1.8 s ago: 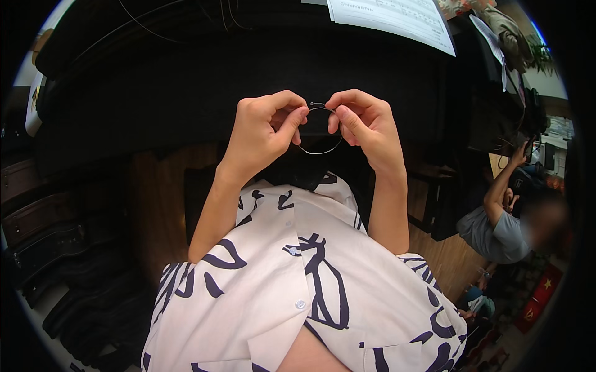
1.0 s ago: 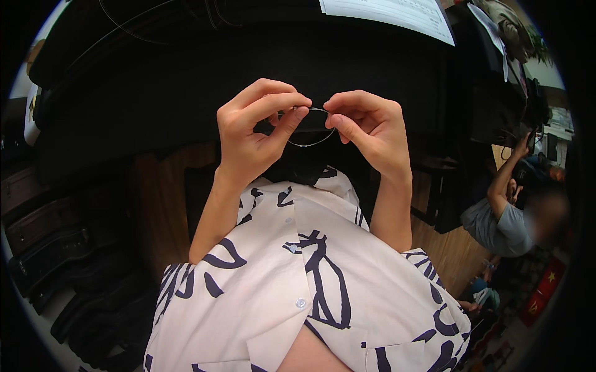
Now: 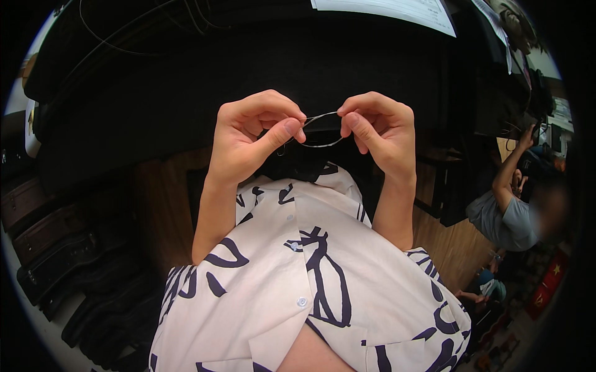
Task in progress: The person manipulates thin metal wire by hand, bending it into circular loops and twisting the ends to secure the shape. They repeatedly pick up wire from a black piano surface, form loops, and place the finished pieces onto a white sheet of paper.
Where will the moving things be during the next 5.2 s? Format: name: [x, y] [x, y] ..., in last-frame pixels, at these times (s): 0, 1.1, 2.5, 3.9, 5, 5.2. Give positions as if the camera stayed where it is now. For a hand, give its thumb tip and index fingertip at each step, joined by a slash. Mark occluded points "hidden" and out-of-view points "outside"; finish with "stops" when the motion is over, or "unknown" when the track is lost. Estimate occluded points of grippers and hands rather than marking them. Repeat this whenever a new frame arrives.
thin metal guitar string: [321, 129] [320, 147] [320, 128] stops
left hand: [298, 125]/[303, 119] [314, 142]/[321, 144] [305, 114]/[308, 112] [299, 107]/[304, 107] [307, 116]/[310, 109] [302, 109]/[308, 108]
right hand: [346, 119]/[340, 113] [324, 133]/[324, 133] [337, 121]/[335, 120] [337, 112]/[331, 113] [343, 107]/[337, 107] [345, 109]/[340, 108]

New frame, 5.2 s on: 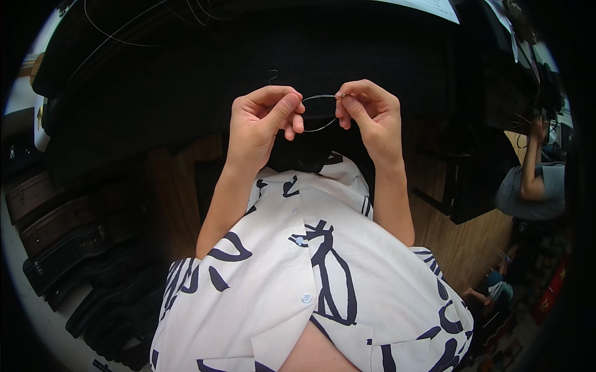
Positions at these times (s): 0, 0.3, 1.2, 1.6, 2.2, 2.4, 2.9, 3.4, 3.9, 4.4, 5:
thin metal guitar string: [318, 113] [320, 121] [329, 110] [326, 114] [325, 116] [328, 123] [329, 119] [327, 106] [329, 106] [331, 113] [332, 126]
left hand: [295, 97]/[302, 96] [302, 116]/[310, 119] [305, 117]/[310, 96] [310, 110]/[311, 100] [305, 107]/[311, 104] [317, 127]/[320, 125] [307, 105]/[321, 103] [312, 118]/[316, 103] [314, 112]/[317, 103] [307, 102]/[314, 107] [325, 141]/[322, 141]
right hand: [341, 96]/[336, 96] [340, 108]/[337, 109] [351, 94]/[345, 94] [346, 97]/[340, 96] [348, 100]/[344, 99] [343, 108]/[340, 105] [343, 99]/[339, 97] [347, 91]/[342, 89] [349, 92]/[344, 92] [354, 95]/[349, 95] [344, 106]/[341, 105]

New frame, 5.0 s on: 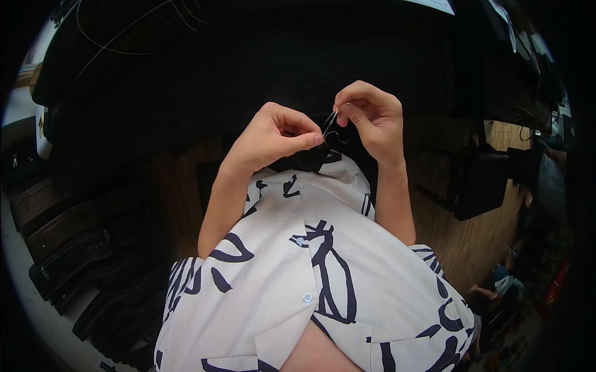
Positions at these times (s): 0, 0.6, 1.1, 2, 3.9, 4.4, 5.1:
thin metal guitar string: [329, 125] [324, 115] [345, 92] [328, 117] [292, 88] [285, 78] [299, 96]
left hand: [323, 139]/[320, 140] [288, 98]/[301, 91] [289, 102]/[297, 86] [311, 120]/[313, 117] [279, 98]/[281, 90] [274, 90]/[278, 84] [286, 90]/[290, 84]
right hand: [340, 104]/[337, 103] [343, 94]/[338, 93] [368, 79]/[360, 78] [345, 94]/[340, 93] unknown

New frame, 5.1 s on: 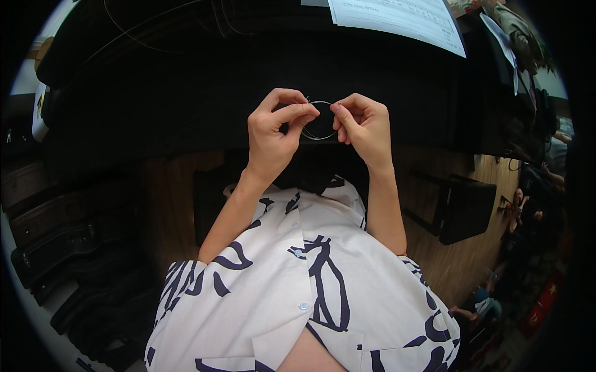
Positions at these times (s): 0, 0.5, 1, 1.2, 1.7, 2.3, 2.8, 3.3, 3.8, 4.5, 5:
thin metal guitar string: [319, 120] [330, 107] [343, 117] [347, 127] [327, 124] [322, 119] [339, 111] [356, 112] [342, 109] [362, 117] [249, 80]
left hand: [308, 113]/[314, 108] [295, 106]/[300, 103] [304, 113]/[307, 109] [315, 123]/[319, 120] [308, 112]/[314, 105] [307, 121]/[310, 112] [300, 130]/[304, 119] [315, 153]/[320, 137] [318, 146]/[323, 127] [273, 112]/[271, 141] [76, 111]/[94, 130]
right hand: [335, 105]/[333, 111] [349, 95]/[346, 105] [359, 97]/[350, 99] [356, 100]/[348, 102] [332, 107]/[330, 99] [333, 106]/[333, 97] [356, 100]/[357, 92] [374, 98]/[362, 100] [365, 112]/[353, 115] [421, 153]/[414, 151] [479, 127]/[473, 125]

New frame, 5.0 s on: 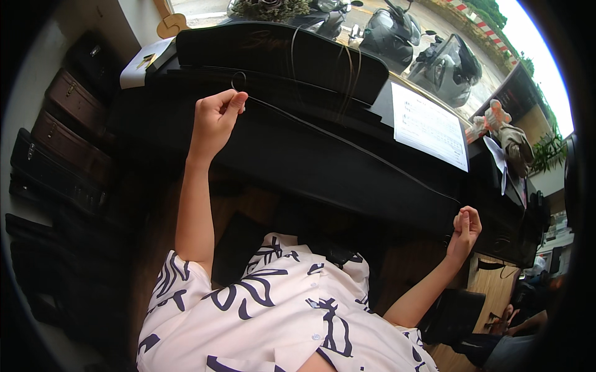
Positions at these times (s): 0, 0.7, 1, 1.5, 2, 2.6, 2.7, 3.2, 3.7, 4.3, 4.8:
thin metal guitar string: [354, 146] [211, 143] [284, 74] [321, 99] [303, 97] [315, 65] [316, 59] [307, 46] [298, 52] stops
left hand: [246, 92]/[238, 114] [246, 102]/[246, 120] [303, 141]/[297, 144] [322, 183]/[308, 190] [292, 146]/[293, 150] [290, 114]/[292, 111] [291, 115]/[293, 112] [295, 113]/[296, 109] [285, 124]/[284, 113] [357, 199]/[347, 161] [316, 215]/[330, 206]
right hand: [466, 210]/[462, 209] [336, 240]/[324, 226] [303, 155]/[297, 123] [354, 98]/[346, 94] outside [353, 30]/[350, 35] [349, 35]/[348, 41] [361, 35]/[359, 31] [438, 170]/[440, 164] [411, 223]/[416, 209] [395, 263]/[403, 250]

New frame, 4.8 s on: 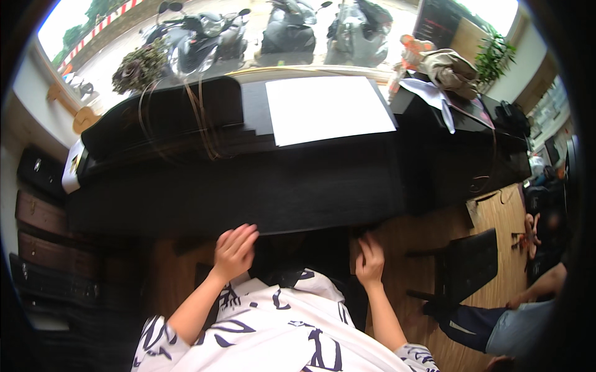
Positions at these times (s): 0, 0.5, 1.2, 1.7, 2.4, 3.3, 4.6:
left hand: [248, 247]/[255, 236] [218, 325]/[201, 320] [198, 289]/[201, 294] [209, 283]/[213, 290] [226, 280]/[227, 286] [217, 284]/[215, 288] [224, 158]/[221, 158]
right hand: [360, 257]/[362, 242] [350, 334]/[364, 329] [350, 295]/[365, 287] [348, 303]/[362, 301] [358, 318]/[355, 316] [329, 263]/[364, 256] [331, 229]/[342, 224]

